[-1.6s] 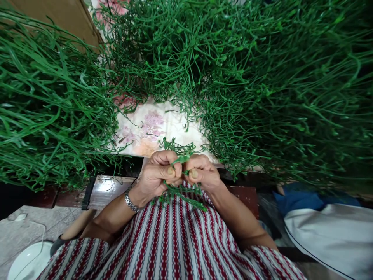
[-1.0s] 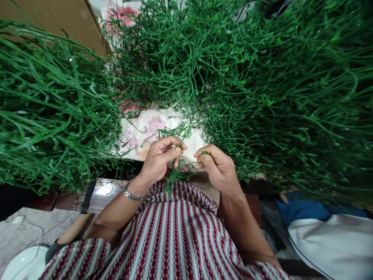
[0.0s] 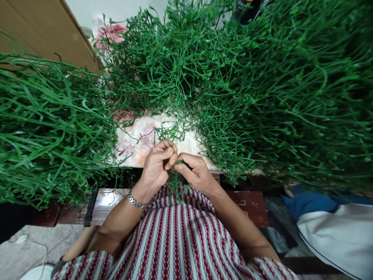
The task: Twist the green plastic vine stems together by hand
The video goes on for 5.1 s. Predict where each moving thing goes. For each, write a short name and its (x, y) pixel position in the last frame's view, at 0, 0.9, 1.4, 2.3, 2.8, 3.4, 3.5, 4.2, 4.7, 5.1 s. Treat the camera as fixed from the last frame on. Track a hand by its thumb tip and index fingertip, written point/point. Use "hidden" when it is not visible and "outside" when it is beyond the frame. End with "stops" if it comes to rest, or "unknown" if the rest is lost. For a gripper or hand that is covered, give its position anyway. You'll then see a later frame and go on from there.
small bunch of green plastic vine stems: (174, 156) (176, 156) (175, 162) (168, 150) (176, 157) (174, 162) (173, 168) (174, 170) (178, 164) (178, 166)
left hand: (174, 147)/(172, 149) (183, 154)/(181, 152) (172, 148)/(168, 162) (169, 144)/(170, 152) (179, 161)/(175, 157) (167, 166)/(167, 172) (168, 172)/(161, 178) (171, 171)/(171, 179) (169, 166)/(182, 161) (168, 169)/(176, 170)
right hand: (175, 165)/(173, 170) (179, 161)/(185, 167) (177, 167)/(173, 171) (184, 156)/(182, 150) (178, 162)/(179, 163) (182, 169)/(181, 170) (179, 174)/(178, 175) (174, 177)/(176, 182) (172, 168)/(174, 171) (173, 174)/(177, 176)

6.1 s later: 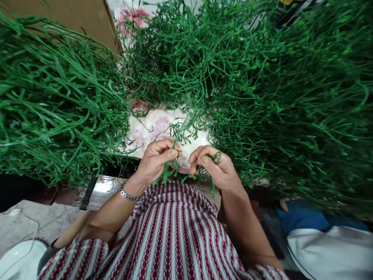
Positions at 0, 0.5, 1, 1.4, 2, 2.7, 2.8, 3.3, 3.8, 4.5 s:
small bunch of green plastic vine stems: (178, 154) (186, 153) (181, 156) (188, 157) (178, 159) (181, 147) (182, 148) (185, 151) (175, 146) (179, 146)
left hand: (180, 153)/(179, 153) (188, 154)/(190, 156) (185, 158)/(184, 159) (187, 162)/(188, 164) (181, 163)/(179, 164) (184, 153)/(185, 156) (184, 151)/(185, 153) (188, 153)/(189, 154) (178, 142)/(177, 145) (186, 150)/(183, 155)
right hand: (202, 157)/(199, 163) (176, 164)/(187, 162) (186, 162)/(185, 168) (179, 169)/(185, 168) (181, 171)/(183, 177) (195, 155)/(190, 159) (187, 160)/(183, 160) (183, 167)/(183, 165) (195, 167)/(193, 172) (180, 172)/(183, 175)

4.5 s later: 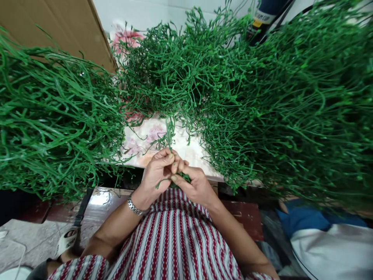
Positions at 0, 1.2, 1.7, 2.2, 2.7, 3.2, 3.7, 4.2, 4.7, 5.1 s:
small bunch of green plastic vine stems: (171, 152) (188, 155) (176, 163) (160, 158) (164, 158) (163, 156) (169, 166) (171, 172) (167, 172) (168, 172)
left hand: (177, 156)/(175, 161) (187, 168)/(185, 175) (169, 181)/(178, 181) (156, 163)/(158, 162) (158, 160)/(159, 160) (160, 157)/(158, 161) (166, 165)/(167, 168) (161, 168)/(164, 170) (164, 168)/(167, 169) (167, 162)/(168, 166)
right hand: (173, 177)/(177, 180) (286, 164)/(287, 152) (181, 172)/(178, 174) (160, 195)/(159, 177) (171, 167)/(169, 159) (170, 174)/(164, 169) (172, 164)/(170, 163) (174, 162)/(175, 165) (176, 160)/(176, 163) (179, 180)/(173, 159)

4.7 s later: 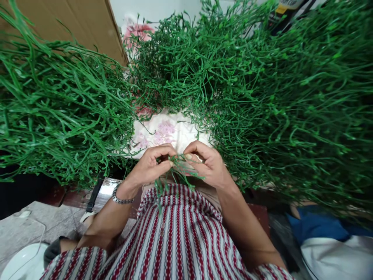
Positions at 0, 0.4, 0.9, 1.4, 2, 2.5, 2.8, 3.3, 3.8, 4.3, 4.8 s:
small bunch of green plastic vine stems: (177, 167) (177, 167) (182, 172) (182, 201) (209, 172) (206, 175) (204, 168) (195, 177) (193, 198) (196, 201) (191, 190)
left hand: (173, 163)/(176, 164) (177, 157)/(178, 161) (181, 165)/(180, 172) (182, 188)/(177, 197) (206, 152)/(203, 159) (206, 159)/(209, 153) (205, 167)/(202, 174) (194, 169)/(193, 175) (201, 178)/(185, 182) (198, 179)/(186, 182) (194, 176)/(176, 179)
right hand: (186, 156)/(186, 158) (188, 175)/(184, 154) (184, 166)/(180, 161) (194, 193)/(195, 199) (242, 159)/(229, 160) (208, 164)/(207, 165) (206, 168)/(206, 165) (198, 172)/(198, 176) (196, 181)/(200, 186) (195, 179)/(202, 186) (191, 178)/(195, 182)

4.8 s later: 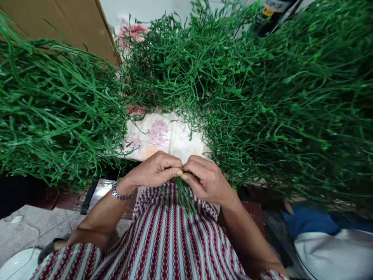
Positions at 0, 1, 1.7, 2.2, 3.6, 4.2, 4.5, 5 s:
small bunch of green plastic vine stems: (182, 187) (181, 177) (170, 191) (179, 176) (180, 168) (188, 190) (190, 194) (190, 196)
left hand: (184, 173)/(168, 177) (181, 163)/(169, 172) (168, 156)/(165, 168) (178, 156)/(169, 166) (176, 159)/(180, 162) (181, 170)/(177, 177) (180, 172)/(179, 176) (181, 172)/(179, 180)
right hand: (182, 175)/(186, 179) (178, 167)/(181, 169) (201, 163)/(196, 170) (175, 170)/(178, 169) (181, 163)/(181, 162) (186, 173)/(188, 181) (186, 176)/(187, 183) (189, 177)/(189, 183)

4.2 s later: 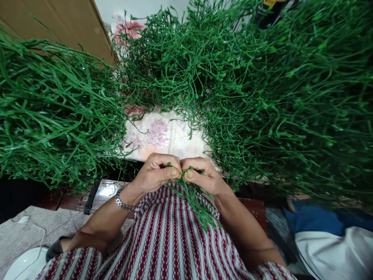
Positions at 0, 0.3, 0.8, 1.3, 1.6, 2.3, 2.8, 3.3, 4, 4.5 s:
small bunch of green plastic vine stems: (188, 191) (190, 195) (190, 196) (177, 171) (172, 173) (176, 177) (172, 196) (174, 175) (175, 174) (169, 189)
left hand: (180, 171)/(177, 177) (179, 172)/(179, 177) (181, 172)/(179, 180) (175, 162)/(177, 166) (169, 164)/(173, 168) (172, 171)/(170, 179) (178, 189)/(175, 195) (174, 165)/(173, 165) (172, 168)/(173, 172) (173, 187)/(171, 191)
right hand: (185, 174)/(188, 181) (186, 176)/(187, 183) (189, 177)/(190, 183) (180, 167)/(178, 169) (177, 169)/(177, 172) (173, 178)/(185, 181) (179, 192)/(187, 196) (180, 163)/(177, 167) (173, 173)/(177, 173) (176, 181)/(180, 187)

